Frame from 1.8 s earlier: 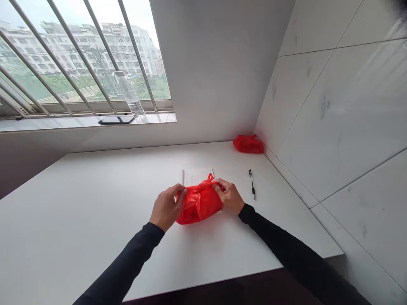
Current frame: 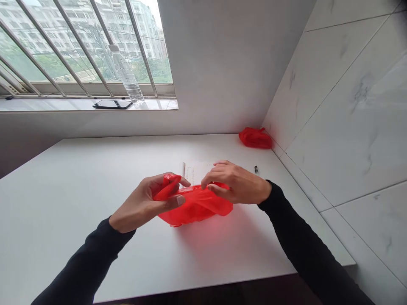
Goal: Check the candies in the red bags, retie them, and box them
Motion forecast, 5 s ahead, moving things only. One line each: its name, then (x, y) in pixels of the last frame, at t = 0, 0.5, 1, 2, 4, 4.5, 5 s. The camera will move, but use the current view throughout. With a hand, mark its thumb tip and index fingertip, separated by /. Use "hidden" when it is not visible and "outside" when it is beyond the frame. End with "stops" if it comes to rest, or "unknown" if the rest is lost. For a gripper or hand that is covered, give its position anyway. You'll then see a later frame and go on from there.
red plastic bag of candies: (196, 206) (204, 214) (201, 204) (204, 215) (205, 205) (198, 201) (206, 188)
left hand: (185, 194)/(186, 190) (185, 217)/(191, 202) (176, 193)/(185, 166) (183, 214)/(203, 199) (182, 180)/(186, 183) (168, 166)/(171, 182) (183, 140)/(189, 154)
right hand: (214, 187)/(204, 192) (220, 213)/(216, 215) (215, 202)/(199, 188) (217, 216)/(210, 222) (226, 188)/(219, 180) (228, 182)/(223, 185) (233, 150)/(228, 152)

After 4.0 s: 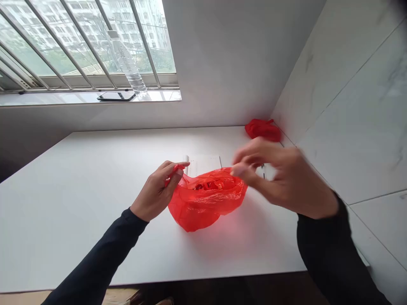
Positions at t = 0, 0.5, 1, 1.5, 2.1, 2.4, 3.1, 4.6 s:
red plastic bag of candies: (206, 198) (199, 194) (207, 181) (212, 185) (210, 196) (210, 196) (208, 194) (211, 187)
left hand: (182, 173)/(188, 176) (167, 158)/(172, 175) (181, 130)/(189, 146) (191, 147)/(196, 153) (205, 155)/(200, 179) (197, 152)/(200, 176) (200, 169)/(202, 163) (192, 159)/(200, 150)
right hand: (228, 182)/(221, 173) (231, 175)/(226, 178) (237, 142)/(231, 144) (245, 131)/(238, 140) (208, 165)/(201, 139) (214, 162)/(207, 158) (208, 164)/(200, 160) (220, 142)/(218, 151)

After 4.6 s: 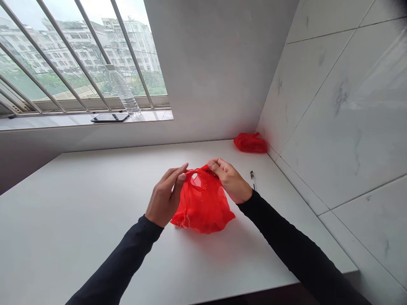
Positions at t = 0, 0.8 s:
red plastic bag of candies: (202, 203) (211, 201)
left hand: (183, 177)/(191, 168) (201, 187)/(199, 192)
right hand: (208, 161)/(208, 169) (220, 154)/(208, 165)

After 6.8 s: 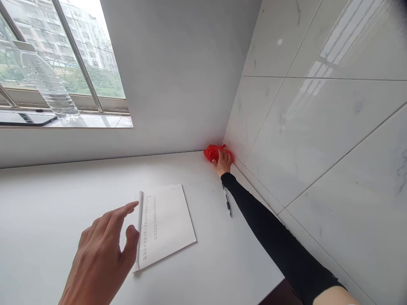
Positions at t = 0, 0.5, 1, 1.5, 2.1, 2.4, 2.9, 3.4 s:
red plastic bag of candies: (218, 153) (211, 159) (169, 218) (168, 227) (162, 222) (159, 217) (167, 219) (166, 223)
left hand: (135, 226)/(138, 205) (128, 227)/(138, 210) (126, 221)/(136, 206) (151, 239)/(155, 234) (141, 223)/(141, 204) (104, 214)/(102, 214) (119, 195)/(119, 202) (137, 211)/(126, 215)
right hand: (214, 158)/(218, 151) (212, 156)/(214, 155) (171, 198)/(170, 198) (183, 221)/(171, 213) (179, 210)/(173, 188) (195, 189)/(186, 175) (200, 192)/(202, 192) (185, 210)/(173, 214)

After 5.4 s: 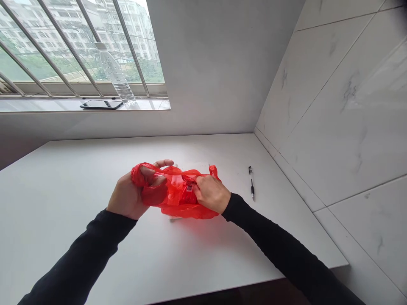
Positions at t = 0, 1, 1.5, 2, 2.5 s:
red plastic bag of candies: (186, 193) (183, 195) (184, 196) (188, 197) (197, 194)
right hand: (196, 187)/(197, 192) (196, 201)/(183, 193) (199, 201)/(191, 200) (203, 190)/(193, 181) (220, 193)/(216, 199)

